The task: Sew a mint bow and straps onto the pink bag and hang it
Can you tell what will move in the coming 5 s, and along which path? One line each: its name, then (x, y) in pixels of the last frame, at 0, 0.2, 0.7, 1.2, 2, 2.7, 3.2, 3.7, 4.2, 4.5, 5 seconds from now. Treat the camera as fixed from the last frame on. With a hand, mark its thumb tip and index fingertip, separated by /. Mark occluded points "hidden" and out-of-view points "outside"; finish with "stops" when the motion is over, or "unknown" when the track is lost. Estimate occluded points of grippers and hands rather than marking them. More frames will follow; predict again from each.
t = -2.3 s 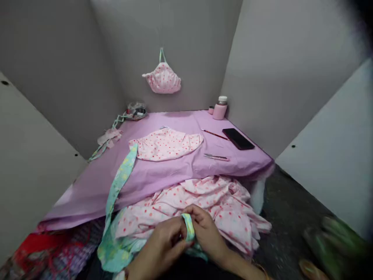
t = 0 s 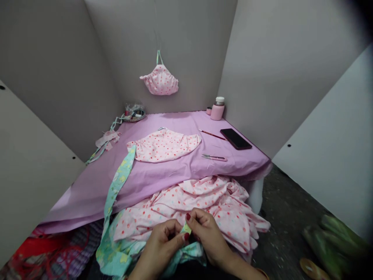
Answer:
mint fabric bow: (186, 233) (186, 235) (187, 220) (186, 219) (187, 224) (184, 225) (183, 227) (184, 228) (182, 226) (183, 224) (181, 232)
left hand: (189, 233)/(182, 242) (188, 231)/(186, 241) (178, 220)/(180, 226) unknown
right hand: (185, 215)/(192, 228) (188, 208)/(189, 224) (195, 201)/(198, 212) (184, 216)/(184, 222) (183, 225)/(180, 225) (183, 221)/(174, 224) (181, 226)/(174, 235) (182, 225)/(181, 243) (178, 227)/(179, 235) (176, 231)/(174, 235) (179, 243)/(177, 235)

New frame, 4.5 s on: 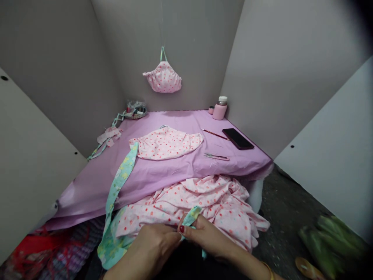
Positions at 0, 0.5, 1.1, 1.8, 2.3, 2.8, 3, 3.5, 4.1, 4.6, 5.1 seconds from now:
mint fabric bow: (186, 222) (184, 229) (188, 219) (187, 213) (185, 214) (183, 214) (183, 219) (182, 213) (182, 220) (189, 234) (193, 232)
left hand: (179, 243)/(181, 251) (176, 237)/(176, 246) (175, 214)/(173, 213) (178, 214)/(173, 213) (176, 211)/(174, 213) (181, 215)/(183, 216) (176, 211)/(178, 215) (181, 214)/(181, 219) (180, 214)/(180, 219) (182, 220)/(181, 227) (187, 223)/(188, 228)
right hand: (180, 228)/(177, 232) (183, 240)/(180, 233) (185, 227)/(187, 225) (186, 216)/(186, 212) (183, 224)/(183, 210) (183, 216)/(184, 219) (188, 208)/(190, 217) (182, 219)/(186, 218) (185, 216)/(184, 215) (184, 225)/(186, 222) (187, 220)/(190, 224)

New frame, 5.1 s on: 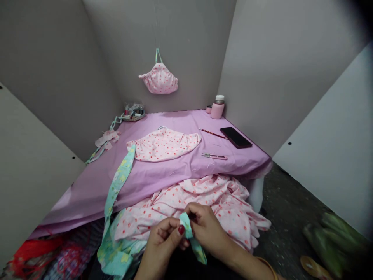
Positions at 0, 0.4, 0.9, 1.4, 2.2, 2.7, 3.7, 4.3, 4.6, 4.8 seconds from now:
mint fabric bow: (189, 234) (187, 233) (182, 228) (184, 230) (182, 216) (183, 219) (179, 217) (184, 219) (181, 224) (181, 225)
left hand: (183, 225)/(184, 230) (184, 220)/(180, 220) (176, 211)/(175, 218) (182, 217)/(180, 222) (180, 216)/(178, 221) (182, 218)/(179, 219) (170, 220)/(172, 219) (174, 220)/(178, 226) (172, 219)/(179, 211) (173, 225)/(178, 207)
right hand: (184, 222)/(187, 226) (176, 224)/(186, 223) (181, 213)/(181, 219) (180, 217)/(183, 219) (181, 220)/(176, 220) (180, 212)/(183, 231) (181, 214)/(185, 229) (177, 224)/(179, 231) (175, 232)/(171, 229) (175, 233)/(178, 237)

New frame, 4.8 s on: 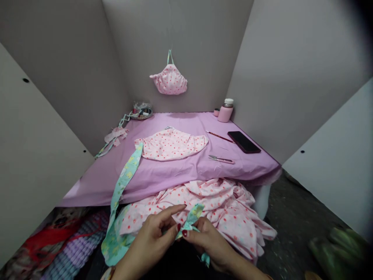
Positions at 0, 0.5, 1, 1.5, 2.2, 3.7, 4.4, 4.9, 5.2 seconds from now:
mint fabric bow: (188, 225) (187, 225) (191, 222) (189, 223) (189, 222) (194, 219) (196, 216) (193, 216) (190, 214)
left hand: (180, 223)/(185, 207) (180, 221)/(186, 205) (184, 223)/(186, 205) (183, 218)/(186, 207) (170, 201)/(172, 192) (175, 219)/(178, 216) (181, 231)/(190, 234) (183, 226)/(182, 235) (187, 219)/(179, 225)
right hand: (182, 232)/(184, 236) (183, 236)/(185, 229) (186, 236)/(189, 230) (184, 236)/(184, 228) (187, 222)/(196, 232) (189, 220)/(189, 217) (195, 216)/(193, 216) (192, 217)/(188, 216) (190, 214)/(188, 216)

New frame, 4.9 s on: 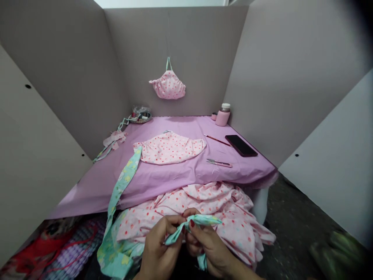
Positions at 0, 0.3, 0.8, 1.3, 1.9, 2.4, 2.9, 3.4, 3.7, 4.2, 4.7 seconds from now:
mint fabric bow: (191, 221) (188, 219) (184, 224) (183, 222) (183, 217) (184, 222) (182, 223) (181, 215) (183, 216) (187, 211) (183, 212)
left hand: (181, 231)/(179, 241) (184, 223)/(177, 230) (179, 221)/(175, 220) (177, 214)/(169, 216) (182, 221)/(181, 220) (185, 219)/(187, 220) (184, 218)/(185, 214) (185, 218)/(185, 224) (187, 226)/(188, 223) (157, 233)/(166, 230) (183, 212)/(184, 222)
right hand: (189, 221)/(185, 221) (188, 219)/(185, 221) (185, 219)/(186, 231) (182, 223)/(183, 231) (187, 217)/(180, 219) (188, 213)/(190, 220) (195, 205)/(198, 219) (184, 218)/(183, 220) (186, 214)/(185, 216) (191, 209)/(193, 214) (185, 214)/(183, 210)

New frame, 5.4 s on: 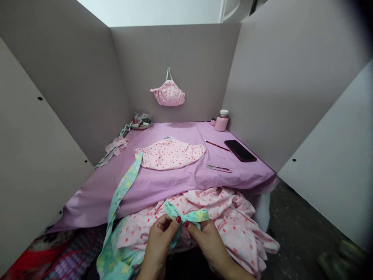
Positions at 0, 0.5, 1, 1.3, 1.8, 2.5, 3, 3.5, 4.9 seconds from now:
mint fabric bow: (183, 219) (184, 220) (182, 223) (184, 222) (182, 228) (192, 227) (190, 232) (184, 213) (190, 242)
left hand: (182, 217)/(180, 222) (175, 217)/(174, 218) (165, 216)/(167, 214) (165, 215)/(167, 214) (175, 226)/(178, 231) (196, 226)/(193, 228) (195, 213)/(196, 203) unknown
right hand: (185, 219)/(181, 217) (186, 219)/(182, 216) (183, 225)/(181, 223) (186, 222)/(182, 216) (184, 229)/(181, 230) (177, 235)/(173, 231) (176, 236)/(171, 229) (188, 212)/(187, 209) (186, 230)/(191, 228)

